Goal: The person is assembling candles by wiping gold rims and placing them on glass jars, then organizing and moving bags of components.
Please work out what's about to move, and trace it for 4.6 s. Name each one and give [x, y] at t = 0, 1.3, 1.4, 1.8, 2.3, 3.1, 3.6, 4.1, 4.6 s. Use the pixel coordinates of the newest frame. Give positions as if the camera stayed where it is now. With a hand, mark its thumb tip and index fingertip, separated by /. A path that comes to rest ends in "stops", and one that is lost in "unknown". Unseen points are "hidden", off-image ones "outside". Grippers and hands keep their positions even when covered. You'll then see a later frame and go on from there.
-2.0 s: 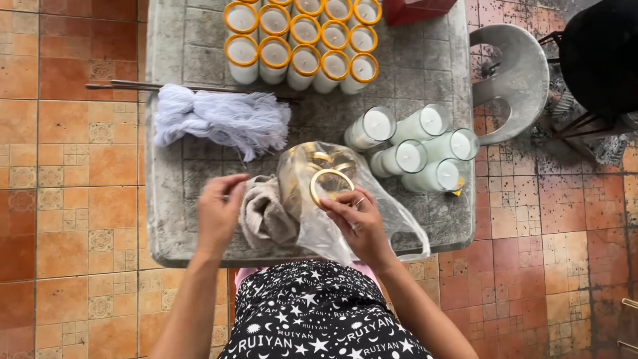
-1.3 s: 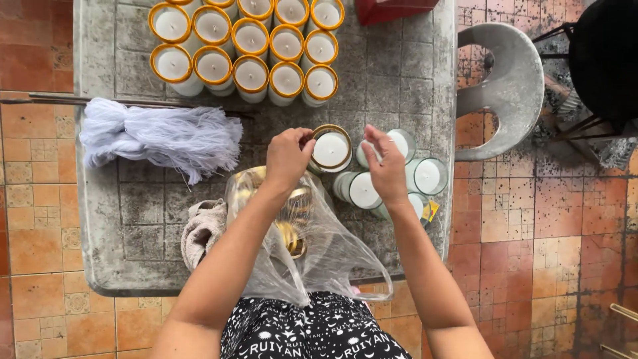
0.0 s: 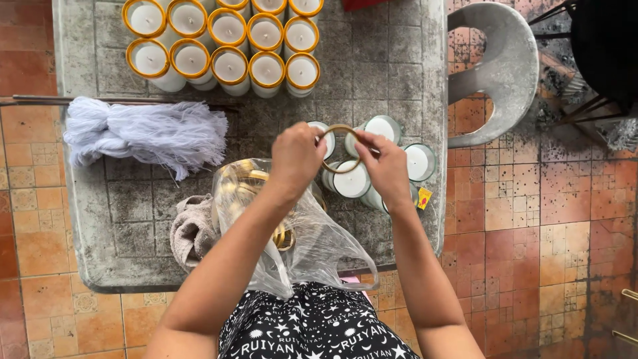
clear plastic bag of gold rims: [274, 219] [268, 224] [261, 219] [247, 222] [244, 216] [249, 213] stops
beige wiping cloth: [193, 229] [193, 229] [193, 229] [193, 229] [192, 230] [189, 232] [140, 338] [252, 227] [272, 228]
gold rim: [341, 149] [350, 181] stops
gold rim: hidden hidden hidden hidden hidden hidden [262, 239] [239, 280] [245, 280]
left hand: [323, 141]/[322, 136] [267, 264]/[263, 271] [239, 257]/[237, 261] [232, 244]/[227, 243] [228, 229]/[227, 217] [190, 270]/[190, 262] [104, 353]/[120, 320] [236, 265]/[227, 241] [239, 259]/[234, 235]
right hand: [354, 144]/[356, 131] [284, 274]/[274, 268] [279, 271]/[270, 261] [267, 243]/[256, 222] [245, 238]/[250, 220] [269, 213]/[269, 217] [274, 239]/[284, 233] [247, 299]/[258, 283] [254, 287]/[262, 273]

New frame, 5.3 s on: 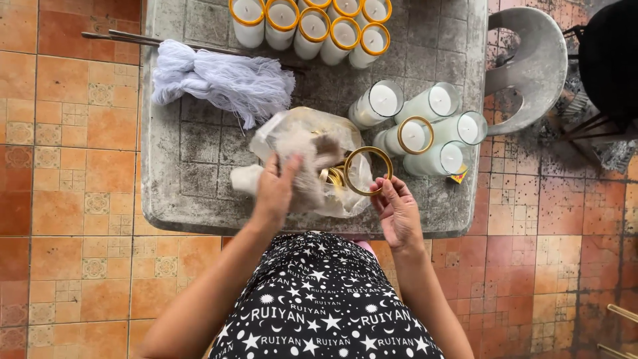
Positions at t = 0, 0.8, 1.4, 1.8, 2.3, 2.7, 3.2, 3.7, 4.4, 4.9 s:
beige wiping cloth: [302, 168] [294, 183] [351, 206] [378, 200] [406, 198] [397, 212] [410, 208] [406, 201] [355, 217] [311, 203]
gold rim: [368, 172] [351, 192] [364, 217] [377, 219] [392, 222] [416, 209] [467, 157] [454, 156] [445, 163] [445, 163]
left hand: [308, 159]/[307, 158] [297, 190]/[286, 175] [350, 237]/[353, 211] [371, 215]/[378, 212] [389, 203]/[397, 198] [382, 215]/[387, 209] [423, 210]/[419, 204] [419, 200]/[414, 195] [386, 194]/[383, 203] [316, 171]/[302, 171]
right hand: [387, 183]/[387, 178] [370, 200]/[369, 197] [382, 188]/[351, 183] [401, 189]/[359, 185] [423, 196]/[390, 191] [449, 197]/[420, 182] [450, 149]/[493, 140] [438, 153]/[486, 139] [485, 175]/[508, 160] [367, 183]/[365, 162]

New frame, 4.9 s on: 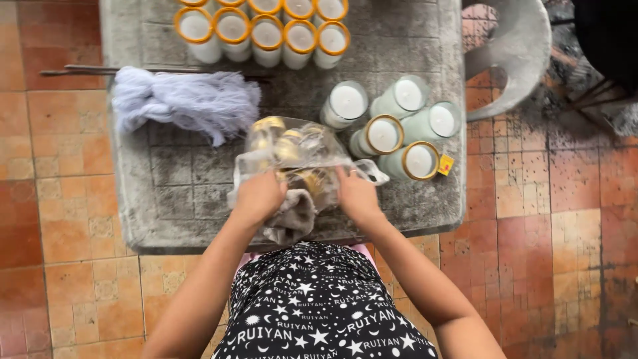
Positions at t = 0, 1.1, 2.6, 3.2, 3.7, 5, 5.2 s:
beige wiping cloth: [289, 214] [286, 223] [341, 198] [339, 204] [334, 185] [367, 141] [366, 141]
gold rim: hidden hidden hidden [317, 186] [338, 201] [452, 112] [448, 115]
left hand: [285, 183]/[273, 184] [289, 197]/[270, 173] [327, 210]/[329, 193] [335, 225]/[340, 208] [331, 197]/[331, 180] [368, 124]/[363, 137] [365, 122]/[362, 135]
right hand: [342, 189]/[338, 168] [325, 166]/[321, 146] [328, 213]/[323, 212] [330, 195]/[324, 192] [355, 202]/[349, 202] [436, 117]/[463, 87] [434, 119]/[460, 91]

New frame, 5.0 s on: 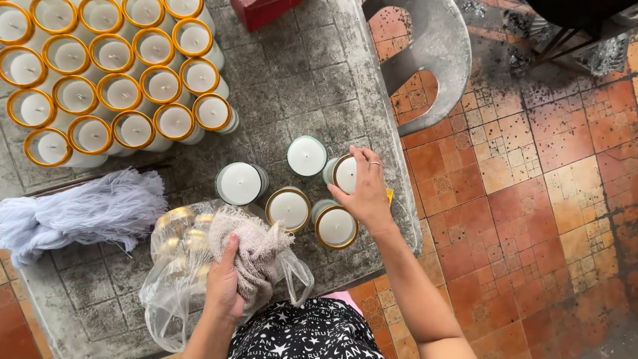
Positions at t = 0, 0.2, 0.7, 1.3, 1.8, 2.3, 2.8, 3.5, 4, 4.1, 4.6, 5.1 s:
clear plastic bag of gold rims: [199, 264] [199, 264] [199, 264] [221, 267] [220, 270] [229, 256] [211, 268] [223, 254] stops
beige wiping cloth: [249, 249] [249, 247] [206, 303] [189, 351] outside outside outside outside outside outside outside [220, 349]
gold rim: hidden hidden hidden hidden hidden hidden [193, 305] [155, 329] [142, 352] [170, 334] [221, 329] [247, 304]
left hand: [240, 236]/[249, 239] [239, 232]/[249, 235] [185, 290]/[201, 275] [201, 339]/[198, 328] outside outside/[159, 358] outside/[161, 358] outside/[146, 354] outside outside outside outside/[235, 346]
right hand: [332, 187]/[352, 148] [333, 186]/[354, 148] [318, 200]/[355, 156] [241, 306]/[238, 292] [215, 301]/[218, 288] [203, 308]/[197, 301] [196, 315]/[195, 313] [212, 305]/[201, 303] [184, 334]/[183, 301] outside/[168, 307] [229, 315]/[193, 324] [250, 299]/[230, 299]

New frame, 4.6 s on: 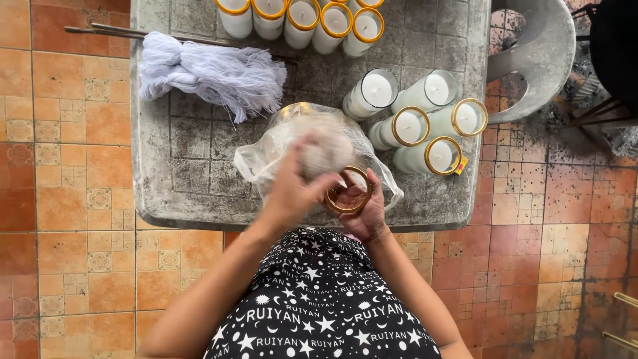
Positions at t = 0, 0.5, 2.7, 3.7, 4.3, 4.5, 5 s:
beige wiping cloth: [324, 155] [369, 191] [376, 170] [331, 192] [268, 194] stops
gold rim: [348, 190] [355, 188] [445, 83] stops
left hand: [343, 179]/[327, 143] [379, 211]/[383, 192] [366, 161]/[369, 169] [334, 170]/[339, 175] [275, 155]/[254, 158] [285, 155]/[264, 155] [280, 175]/[265, 171]
right hand: [375, 172]/[342, 170] [376, 176]/[350, 176] [429, 91]/[450, 49] [368, 161]/[363, 160] [339, 165]/[349, 145] [316, 150]/[318, 151] [285, 160]/[297, 154]

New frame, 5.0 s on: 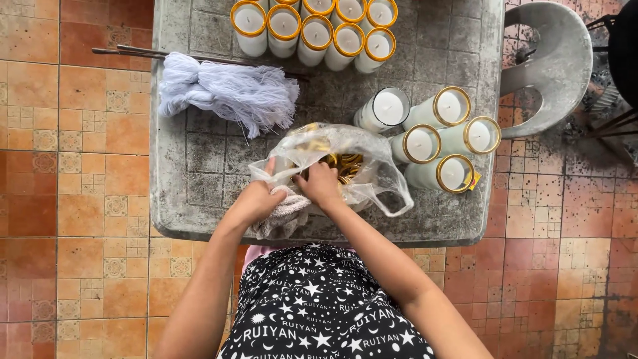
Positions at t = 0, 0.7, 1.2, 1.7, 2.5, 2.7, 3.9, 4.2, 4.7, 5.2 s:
beige wiping cloth: [281, 214] [292, 206] [320, 192] [324, 174] [321, 170] [334, 165] [332, 162] [333, 163] [317, 232] [287, 193]
gold rim: hidden [333, 176] [349, 174] [371, 178] [421, 113] [407, 92] [397, 101] [397, 101] [341, 169] hidden
left hand: [293, 199]/[279, 193] [296, 193]/[289, 186] [339, 185]/[337, 178] [339, 176]/[327, 150] [326, 172]/[324, 158] [338, 179]/[337, 164] [334, 172]/[334, 157] [334, 174]/[334, 158] [326, 224]/[319, 231] [287, 180]/[287, 166]
right hand: [297, 177]/[309, 171] [348, 180]/[348, 173] [362, 176]/[360, 169] [369, 200]/[367, 192] [407, 133]/[404, 128] [396, 111]/[395, 106] [390, 121]/[389, 116] [390, 120]/[389, 115] [345, 179]/[345, 173] [381, 210]/[395, 204]

